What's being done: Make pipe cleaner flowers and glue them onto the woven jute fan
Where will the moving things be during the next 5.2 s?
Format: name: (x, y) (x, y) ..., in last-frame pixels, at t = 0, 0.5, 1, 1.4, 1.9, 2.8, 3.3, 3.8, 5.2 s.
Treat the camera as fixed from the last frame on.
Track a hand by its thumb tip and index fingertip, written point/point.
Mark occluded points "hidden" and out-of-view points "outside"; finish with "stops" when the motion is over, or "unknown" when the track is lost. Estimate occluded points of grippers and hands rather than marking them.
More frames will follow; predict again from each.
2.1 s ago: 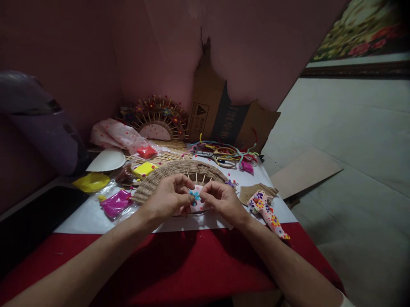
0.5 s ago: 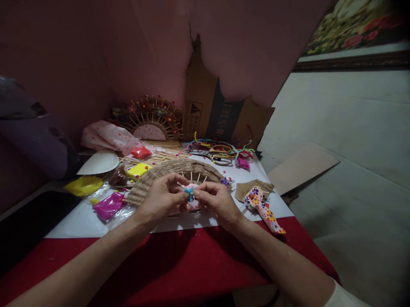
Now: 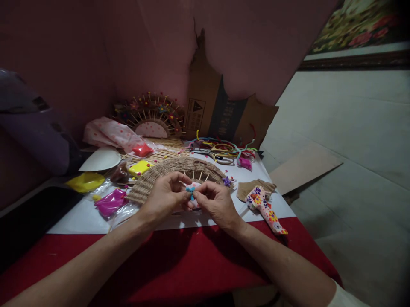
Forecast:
blue pipe cleaner flower: (191, 193) (190, 191) (192, 192) (197, 187) (193, 191) stops
left hand: (200, 193)/(191, 183) (199, 190)/(189, 180) (200, 192)/(191, 181) (196, 178)/(193, 185) (198, 188)/(193, 190) (195, 187)/(194, 185) (204, 197)/(196, 198) (199, 191)/(193, 195) (200, 194)/(197, 193)
right hand: (193, 192)/(196, 197) (195, 189)/(195, 195) (193, 191)/(197, 198) (200, 184)/(203, 190) (194, 189)/(198, 197) (201, 186)/(203, 192) (201, 187)/(203, 193) (197, 189)/(197, 189) (197, 191)/(197, 188)

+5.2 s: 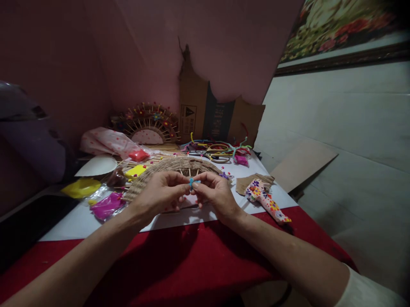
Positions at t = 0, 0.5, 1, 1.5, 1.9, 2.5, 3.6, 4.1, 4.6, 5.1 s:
right hand: (192, 183)/(193, 182) (194, 181)/(196, 181) (199, 174)/(198, 183) (193, 182)/(196, 190) (198, 174)/(196, 185) (193, 185)/(192, 187) (195, 185)/(194, 189) (196, 186)/(193, 189) (198, 184)/(191, 183) (196, 187)/(191, 188)

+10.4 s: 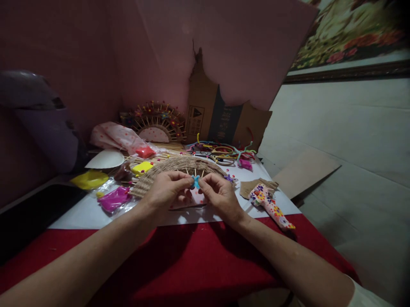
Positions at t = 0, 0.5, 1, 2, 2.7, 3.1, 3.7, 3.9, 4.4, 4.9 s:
blue pipe cleaner flower: (196, 182) (196, 182) (199, 180) (189, 175) (189, 173) (192, 174) (193, 176) (194, 178) stops
floral-patterned hot glue gun: (266, 201) (266, 201) (266, 201) (266, 201) (268, 194) (268, 201) (280, 191) (286, 184) (275, 183) (241, 156)
left hand: (198, 180)/(194, 183) (199, 181)/(195, 183) (202, 183)/(198, 181) (189, 175)/(187, 174) (191, 171)/(186, 174) (195, 172)/(190, 176) (196, 173)/(192, 179) (197, 175)/(192, 180) stops
right hand: (200, 181)/(201, 189) (199, 182)/(202, 189) (201, 181)/(204, 188) (256, 158)/(250, 160) (271, 203)/(266, 195) (270, 209)/(266, 203) (274, 201)/(275, 199) (277, 193)/(275, 190) (269, 190)/(263, 190) (239, 158)/(234, 172)

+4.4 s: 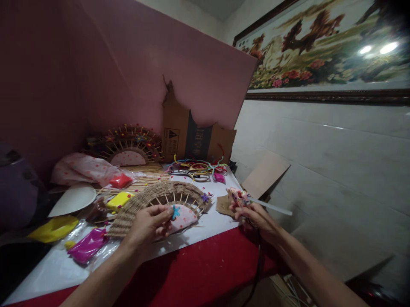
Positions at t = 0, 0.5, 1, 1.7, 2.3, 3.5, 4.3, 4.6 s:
floral-patterned hot glue gun: (240, 201) (213, 182) (213, 189) (212, 185) (210, 184) stops
right hand: (236, 208)/(232, 207) (211, 183)/(208, 195) (211, 189)/(211, 203) (207, 186)/(212, 199) (205, 184)/(212, 199) stops

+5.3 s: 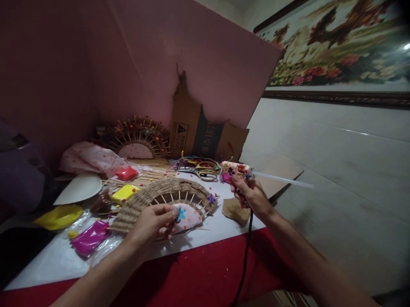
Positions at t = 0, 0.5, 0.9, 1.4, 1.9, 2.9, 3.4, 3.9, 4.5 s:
blue pipe cleaner flower: (181, 214) (181, 212) (190, 198) (200, 183) (202, 184) stops
floral-patterned hot glue gun: (238, 174) (247, 208) (252, 203) stops
left hand: (183, 211)/(179, 217) (184, 210)/(178, 215) (192, 195)/(186, 200) (200, 180)/(199, 181) (202, 181)/(200, 181) (201, 175)/(200, 177) (213, 233)/(220, 238) (215, 236)/(222, 241) (214, 235)/(218, 241)
right hand: (233, 177)/(232, 190) (251, 213)/(249, 208) (225, 187)/(221, 188) (208, 171)/(202, 180) (211, 168)/(203, 179) (208, 174)/(203, 177) (203, 186)/(201, 179) (201, 183)/(202, 178) (200, 185)/(202, 177)

